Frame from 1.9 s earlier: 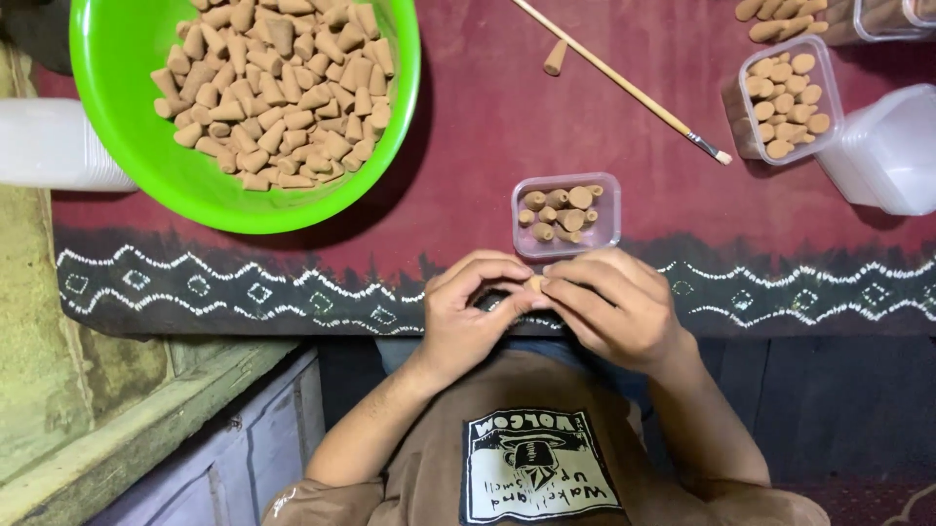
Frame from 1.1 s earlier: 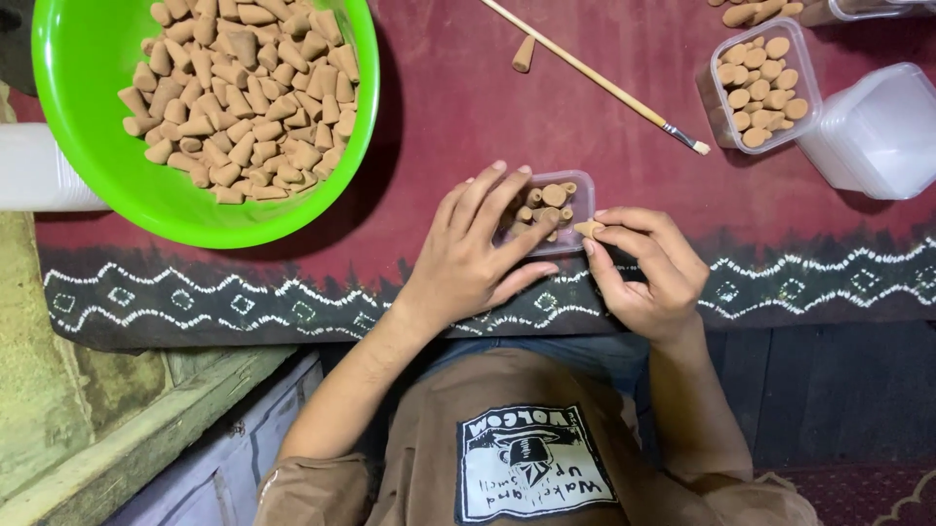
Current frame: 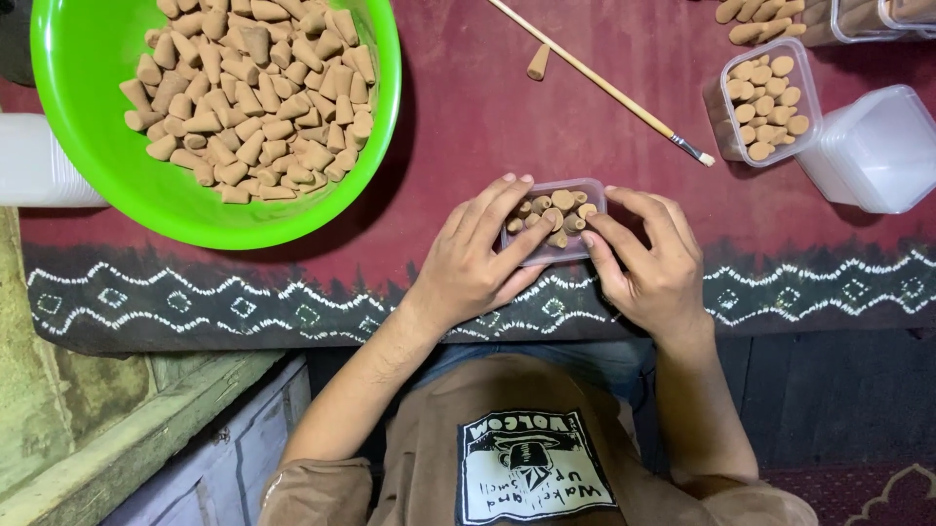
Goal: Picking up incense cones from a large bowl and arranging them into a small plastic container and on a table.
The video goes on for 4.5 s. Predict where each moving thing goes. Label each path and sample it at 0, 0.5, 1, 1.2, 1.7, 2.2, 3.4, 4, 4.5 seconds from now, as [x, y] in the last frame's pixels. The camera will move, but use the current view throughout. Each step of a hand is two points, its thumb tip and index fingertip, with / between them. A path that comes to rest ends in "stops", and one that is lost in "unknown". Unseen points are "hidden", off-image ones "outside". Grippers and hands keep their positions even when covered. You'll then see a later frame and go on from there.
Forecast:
brown incense cone: hidden hidden hidden hidden [594, 102] [546, 258] [509, 239] [517, 255] [556, 279]
brown incense cone: hidden hidden hidden hidden hidden [561, 237] [587, 241] stops
left hand: [549, 252]/[557, 216] [549, 251]/[551, 221] [555, 263]/[556, 218] [564, 289]/[552, 216] [528, 246]/[519, 209] [547, 267]/[541, 242] [518, 248]/[514, 243] [525, 263]/[520, 258] [567, 301]/[554, 288]
right hand: [587, 226]/[591, 216] [582, 232]/[588, 216] [689, 29]/outside outside [584, 126]/[587, 106] [558, 255]/[579, 242] [596, 253]/[597, 249] [586, 266]/[589, 251] [554, 288]/[553, 285]

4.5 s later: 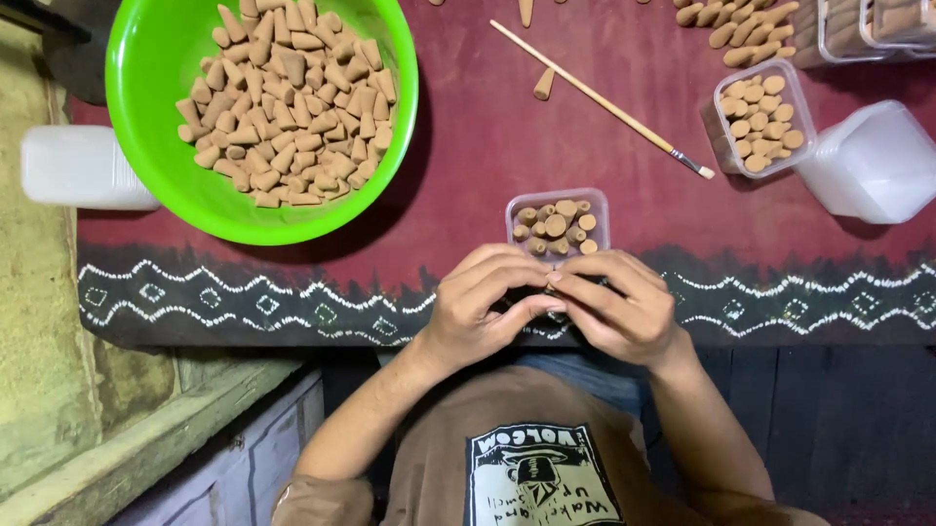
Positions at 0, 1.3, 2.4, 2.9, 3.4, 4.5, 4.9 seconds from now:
brown incense cone: [554, 275] [586, 235] [532, 218] [660, 230] [681, 240] [684, 246] [663, 243]
left hand: [564, 294]/[552, 280] [564, 246]/[557, 224] [554, 270]/[541, 236] [568, 278]/[550, 239] [563, 246]/[570, 217] [573, 219]/[573, 208] [538, 173]/[547, 159]
right hand: [555, 285]/[552, 281] [595, 238]/[589, 227] [555, 237]/[536, 212] [668, 235]/[702, 217] [693, 246]/[726, 229] [690, 244]/[714, 236] [677, 240]/[680, 240]

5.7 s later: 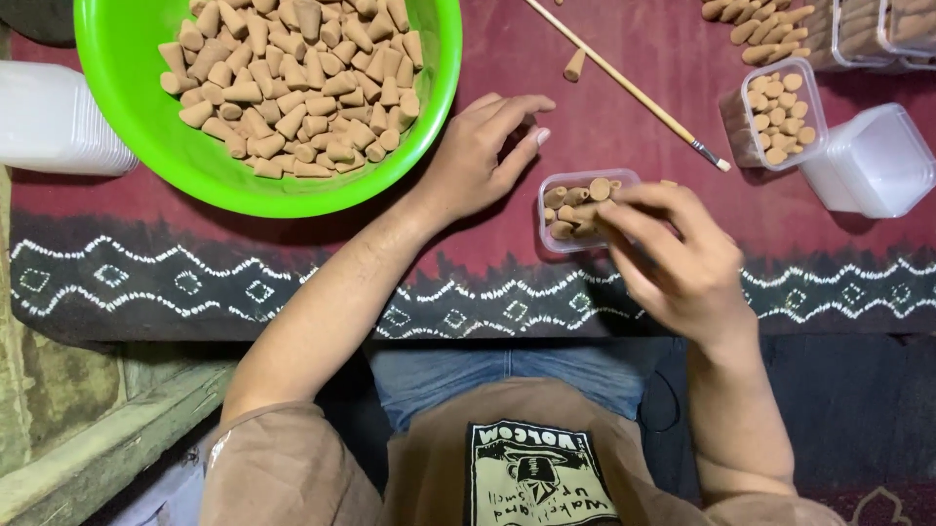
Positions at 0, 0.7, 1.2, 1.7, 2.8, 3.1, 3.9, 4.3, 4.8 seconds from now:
brown incense cone: [585, 213] [549, 190] [555, 196] [557, 192] hidden hidden hidden hidden hidden
left hand: [546, 133]/[552, 105] [549, 141]/[557, 122] [561, 179]/[559, 169] [559, 152]/[561, 148] [584, 270]/[599, 211] [585, 277]/[594, 213] [585, 269]/[574, 212] [584, 271]/[583, 207] [582, 210]/[588, 182]
right hand: [604, 226]/[607, 205] [555, 197]/[554, 199] [577, 208]/[564, 204] [660, 208]/[662, 182] [678, 205]/[673, 188] [637, 200]/[635, 197] [640, 189]/[613, 195] [646, 192]/[616, 191] [656, 198]/[635, 194]

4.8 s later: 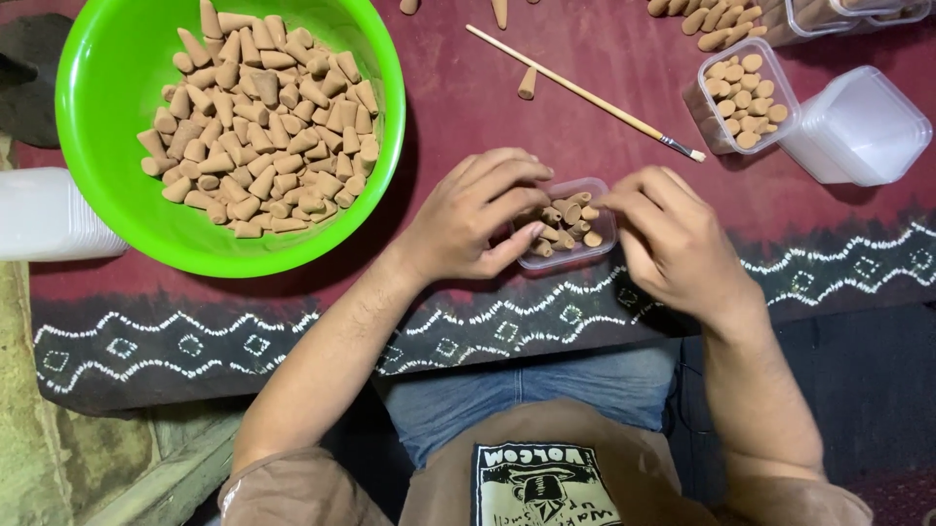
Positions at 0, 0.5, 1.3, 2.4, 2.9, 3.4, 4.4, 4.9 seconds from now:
brown incense cone: hidden hidden [587, 125] [601, 146] [601, 228] [595, 242] [584, 241] [584, 241]
left hand: [545, 228]/[547, 199] [535, 220]/[537, 191] [531, 200]/[546, 195] [574, 268]/[567, 228] [569, 262]/[559, 225] [568, 266]/[558, 222] [564, 267]/[559, 217] [542, 222]/[538, 199]
right hand: [618, 205]/[596, 204] [574, 223]/[587, 211] [597, 139]/[603, 121] [612, 139]/[634, 120] [606, 232]/[608, 221] [599, 239]/[600, 238] [617, 201]/[617, 203] [591, 183]/[586, 165]

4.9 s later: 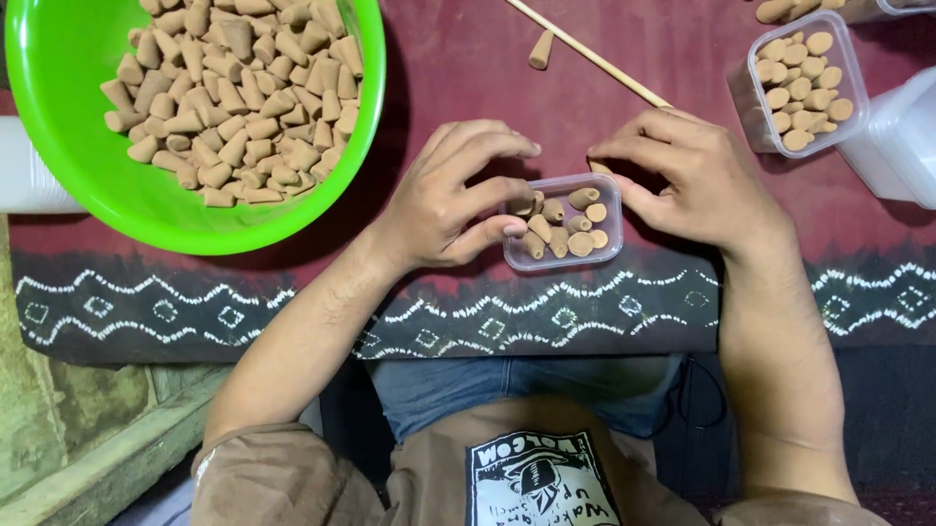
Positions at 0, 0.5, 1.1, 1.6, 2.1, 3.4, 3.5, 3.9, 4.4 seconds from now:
brown incense cone: [600, 168] [622, 165] [581, 205] [626, 165] [629, 165] [647, 177] [648, 177] [650, 172] [662, 157]
left hand: [522, 227]/[527, 194] [526, 237]/[533, 203] [551, 278]/[558, 214] [565, 218]/[569, 199] [575, 209]/[583, 182] [568, 237]/[566, 220] [564, 235]/[568, 217] [541, 236]/[557, 233] [580, 187]/[600, 181]
right hand: [594, 178]/[592, 156] [641, 163]/[646, 161] [588, 201]/[598, 202] [639, 157]/[656, 154] [646, 154]/[661, 154] [675, 161]/[675, 165] [675, 161]/[675, 165] [676, 155]/[677, 162] [685, 132]/[682, 134]

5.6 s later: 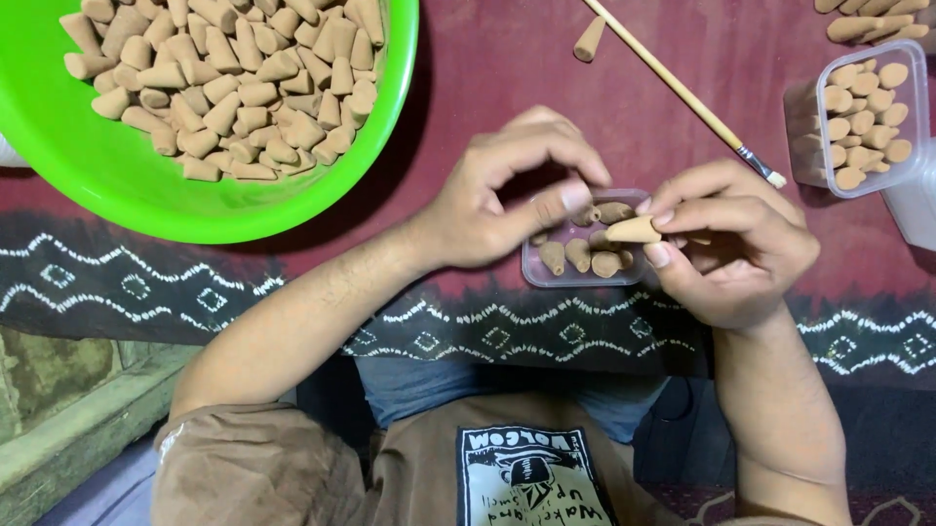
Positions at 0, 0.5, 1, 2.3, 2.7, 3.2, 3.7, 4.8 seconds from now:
brown incense cone: [632, 231] [543, 270] [533, 259] [535, 251] hidden hidden hidden hidden
brown incense cone: hidden hidden hidden [638, 224] [575, 235] [559, 233] stops
left hand: [587, 194]/[603, 182] [566, 143]/[577, 113] [566, 146]/[577, 113] [541, 261]/[589, 157] [531, 254]/[586, 163] [537, 258]/[587, 159] stops
right hand: [644, 231]/[661, 216] [543, 280]/[549, 277] [534, 287]/[547, 280] [625, 221]/[640, 220] [582, 246]/[593, 244] [565, 236]/[581, 230] [556, 238]/[579, 233] [603, 207]/[616, 217]

